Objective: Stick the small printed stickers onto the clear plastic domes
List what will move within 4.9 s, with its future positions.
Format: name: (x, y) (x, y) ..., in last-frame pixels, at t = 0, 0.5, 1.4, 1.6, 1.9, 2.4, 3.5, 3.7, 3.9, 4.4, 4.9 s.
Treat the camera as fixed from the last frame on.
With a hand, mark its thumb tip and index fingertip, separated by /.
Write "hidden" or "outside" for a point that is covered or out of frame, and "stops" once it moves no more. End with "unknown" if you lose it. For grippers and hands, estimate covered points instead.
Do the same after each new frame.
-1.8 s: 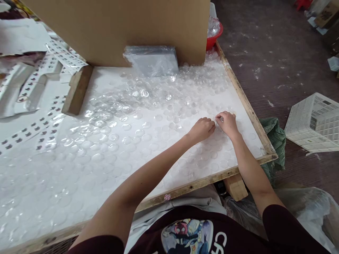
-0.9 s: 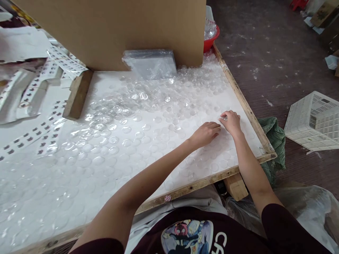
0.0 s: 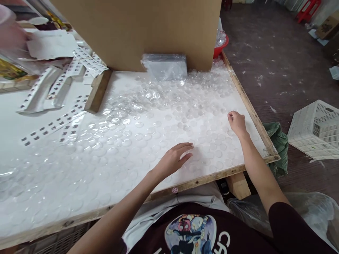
left hand: (192, 153)/(196, 148) (208, 125)/(210, 124) (226, 119)/(229, 118) (228, 118)/(231, 116) (233, 117)/(235, 117) (232, 111)/(236, 113) (236, 112)/(239, 112) (239, 115)/(240, 114) (238, 113)/(239, 113) (239, 118)/(240, 118) (237, 120)/(240, 120)
right hand: (229, 116)/(227, 117) (240, 120)/(238, 120) (237, 116)/(235, 113) (237, 117)/(237, 112) (243, 118)/(241, 113) (244, 122)/(240, 120) (248, 123)/(246, 120) (249, 122)/(245, 121) (250, 121)/(245, 120) (247, 124)/(244, 120) (247, 127)/(244, 127)

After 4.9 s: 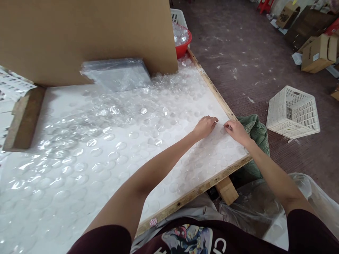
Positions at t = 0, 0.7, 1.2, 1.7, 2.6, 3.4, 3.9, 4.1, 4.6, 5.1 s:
left hand: (215, 123)/(218, 122) (219, 129)/(221, 123) (216, 123)/(218, 120) (213, 123)/(217, 122) (219, 127)/(223, 125) (222, 131)/(224, 130) (184, 168)/(190, 160) (170, 177)/(175, 168) (168, 182)/(174, 171) (171, 194)/(175, 176)
right hand: (226, 128)/(223, 128) (227, 127)/(224, 126) (223, 125)/(220, 125) (219, 128)/(217, 127) (226, 127)/(223, 127) (236, 136)/(233, 135) (238, 142)/(236, 142) (243, 148)/(242, 149) (238, 149)/(237, 147) (213, 154)/(211, 152)

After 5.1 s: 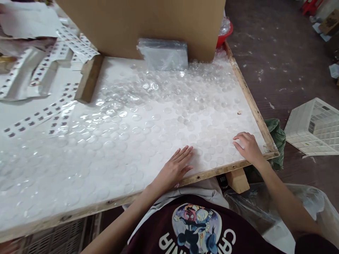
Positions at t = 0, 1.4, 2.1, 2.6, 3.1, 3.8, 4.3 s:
left hand: (191, 166)/(196, 153) (179, 120)/(180, 120) (165, 111)/(169, 109) (174, 120)/(176, 119) (179, 117)/(177, 117) (168, 108)/(173, 108) (174, 117)/(179, 119)
right hand: (233, 143)/(231, 141) (193, 119)/(191, 117) (189, 124)/(186, 121) (186, 122)/(184, 121) (189, 117)/(187, 114) (194, 121)/(191, 118) (204, 112)/(203, 112)

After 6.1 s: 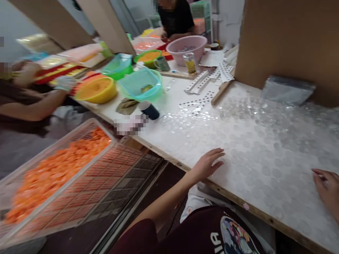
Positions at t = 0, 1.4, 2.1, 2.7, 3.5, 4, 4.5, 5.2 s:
white strip of printed stickers: (194, 103) (194, 103) (194, 103) (194, 103) (194, 103) (196, 100) (195, 98) (184, 77)
left hand: (224, 162)/(227, 156) (210, 163)/(213, 149) (188, 134)/(186, 124) (197, 131)/(196, 121) (191, 105)/(186, 101) (189, 104)/(186, 102) (190, 106)/(184, 103) (182, 84)/(183, 83)
right hand: (314, 175)/(307, 167) (243, 162)/(247, 144) (258, 158)/(262, 142) (256, 157)/(258, 142) (237, 151)/(239, 135) (237, 150)/(238, 139) (233, 146)/(233, 137) (216, 129)/(217, 123)

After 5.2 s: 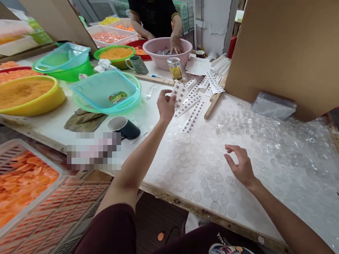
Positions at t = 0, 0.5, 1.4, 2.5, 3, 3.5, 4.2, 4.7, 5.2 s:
white strip of printed stickers: (181, 92) (121, 226) outside outside outside outside outside (128, 242) (127, 232)
small printed sticker: hidden hidden hidden hidden hidden hidden (162, 206) (137, 177) (138, 178)
small printed sticker: hidden hidden hidden (124, 231) (114, 237) (104, 245) (168, 176) (130, 165) (133, 164)
left hand: (175, 98)/(176, 96) (156, 210)/(151, 193) outside (159, 237)/(157, 240) (159, 225)/(158, 228) unknown
right hand: (225, 155)/(223, 147) (165, 207)/(164, 196) outside (129, 244)/(128, 230) unknown

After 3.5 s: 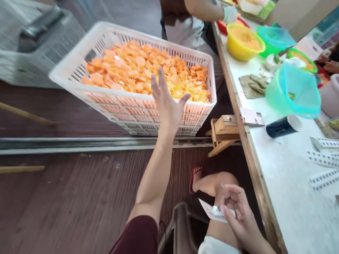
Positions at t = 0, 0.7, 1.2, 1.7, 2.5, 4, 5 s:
white strip of printed stickers: (215, 211) outside (281, 238) (271, 224) (284, 251) (275, 219) (274, 214)
small printed sticker: hidden outside (272, 171) (267, 170) hidden (267, 171) (267, 171)
small printed sticker: (224, 186) outside (273, 155) (269, 154) (275, 178) stops
right hand: (226, 203)/(227, 189) outside (274, 170)/(274, 158) (269, 166)/(269, 159) (283, 193)/(279, 185) (291, 178)/(295, 168) (268, 183)/(267, 181)

